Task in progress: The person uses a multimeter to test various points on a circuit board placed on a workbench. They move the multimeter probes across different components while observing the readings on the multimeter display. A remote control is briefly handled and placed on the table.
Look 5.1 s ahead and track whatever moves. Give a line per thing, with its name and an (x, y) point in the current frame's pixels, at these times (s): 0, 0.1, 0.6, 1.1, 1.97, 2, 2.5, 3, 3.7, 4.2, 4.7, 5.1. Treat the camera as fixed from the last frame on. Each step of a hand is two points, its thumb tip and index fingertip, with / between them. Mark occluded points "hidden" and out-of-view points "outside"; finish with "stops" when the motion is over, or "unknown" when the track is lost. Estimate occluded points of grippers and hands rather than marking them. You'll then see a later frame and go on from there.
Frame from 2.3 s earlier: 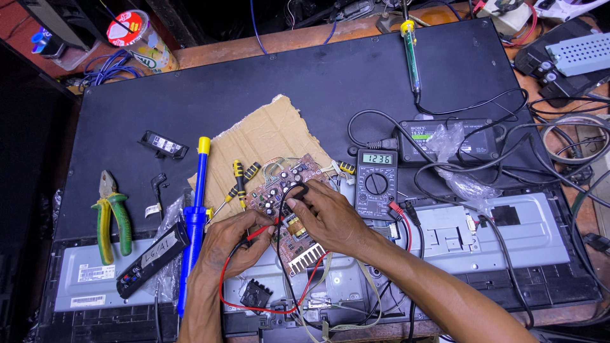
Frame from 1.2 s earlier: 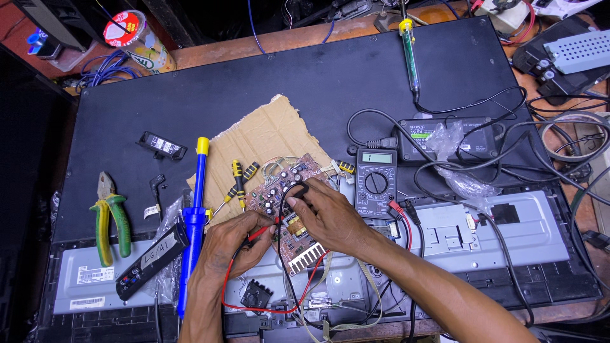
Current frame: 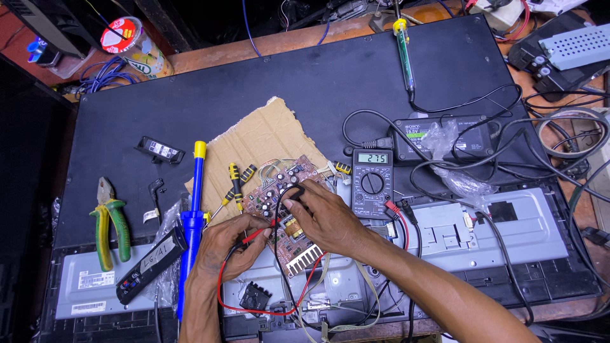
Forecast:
red multimeter probe: (257, 233) (257, 233) (257, 233) (258, 232) (257, 234) (257, 234) (256, 231) (257, 230) (258, 210) (259, 211) (250, 212) (252, 212)
black multimeter probe: (294, 196) (294, 197) (294, 196) (294, 195) (300, 189) (301, 188) (301, 187) (299, 188) (310, 181) (310, 181) (299, 190) (297, 191)
left hand: (266, 231)/(266, 229) (265, 231)/(267, 228) (266, 230)/(266, 228) (265, 230)/(267, 228) (264, 232)/(264, 230) (263, 232)/(263, 230) (264, 229)/(262, 227) (263, 227)/(264, 224) (284, 211)/(267, 203) (284, 209)/(269, 203) (260, 204)/(258, 194) (268, 203)/(270, 196)
right hand: (289, 202)/(285, 204) (289, 202)/(285, 204) (290, 201)/(286, 203) (290, 201)/(285, 203) (293, 198)/(291, 200) (294, 196)/(292, 198) (296, 194)/(292, 197) (292, 195)/(288, 197) (300, 188)/(290, 184) (302, 190)/(293, 191) (295, 199)/(291, 197) (293, 201)/(288, 198)

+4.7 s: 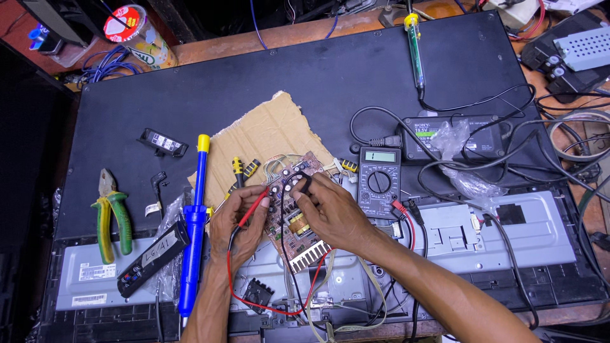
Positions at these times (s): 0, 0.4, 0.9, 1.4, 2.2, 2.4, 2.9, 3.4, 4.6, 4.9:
red multimeter probe: (254, 208) (256, 208) (261, 214) (263, 214) (262, 214) (262, 214) (261, 215) (261, 218) (266, 221) (265, 222)
left hand: (265, 200)/(263, 190) (272, 200)/(274, 193) (277, 209)/(278, 206) (278, 207)/(279, 207) (276, 206)/(279, 204) (276, 208)/(278, 204) (276, 207)/(278, 205) (279, 213)/(279, 211) (283, 216)/(285, 213) (282, 215)/(285, 213)

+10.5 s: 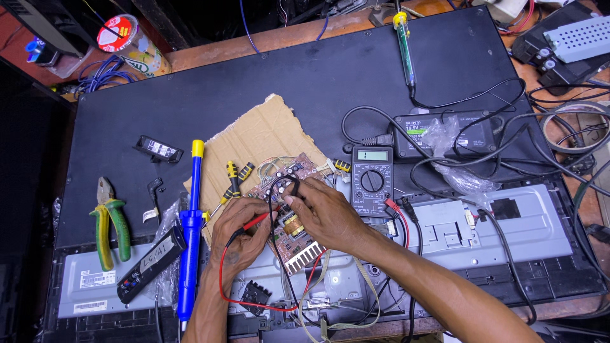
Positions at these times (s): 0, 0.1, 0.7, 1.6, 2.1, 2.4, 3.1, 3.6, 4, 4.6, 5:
red multimeter probe: (256, 220) (256, 220) (256, 221) (256, 221) (257, 221) (256, 221) (264, 221) (263, 221) (260, 233) (274, 220) (261, 225)
black multimeter probe: (292, 191) (292, 192) (292, 191) (292, 192) (292, 192) (293, 190) (306, 185) (306, 185) (311, 188) stops
left hand: (271, 213)/(273, 211) (271, 213)/(272, 212) (272, 212)/(272, 212) (271, 213)/(271, 211) (271, 212)/(272, 212) (272, 212)/(272, 210) (282, 216)/(282, 210) (280, 215)/(282, 208) (277, 218)/(288, 206) (280, 219)/(288, 201) (273, 218)/(276, 193)
right hand: (289, 198)/(284, 197) (290, 197)/(285, 196) (290, 197)/(283, 195) (290, 197)/(284, 196) (290, 197)/(284, 196) (290, 197)/(285, 195) (298, 191)/(293, 187) (299, 191)/(293, 187) (300, 185)/(287, 179) stops

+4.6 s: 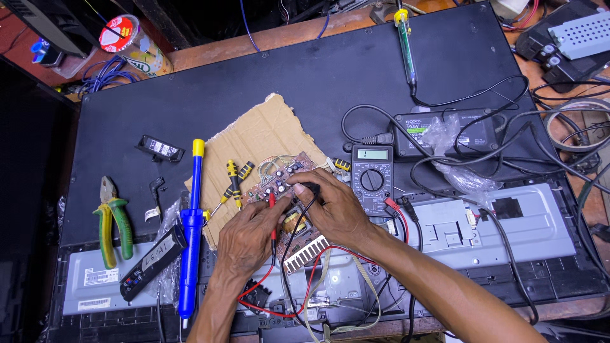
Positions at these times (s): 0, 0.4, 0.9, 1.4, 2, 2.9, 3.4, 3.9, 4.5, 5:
red multimeter probe: (273, 219) (260, 224) (266, 220) (266, 217) (266, 215) (266, 216) (261, 216) stops
black multimeter probe: (310, 187) (309, 184) (306, 185) (307, 185) (303, 186) (301, 187) (304, 186) (297, 189) stops
left hand: (279, 218)/(287, 200) (271, 217)/(275, 193) (278, 216)/(282, 211) (279, 214)/(280, 210) (280, 211)/(279, 206) (281, 210)/(280, 206) (275, 211)/(276, 208) stops
right hand: (298, 185)/(286, 178) (298, 184)/(288, 177) (295, 187)/(288, 182) (296, 188)/(288, 182) (296, 189)/(290, 189) (290, 189)/(289, 192) stops

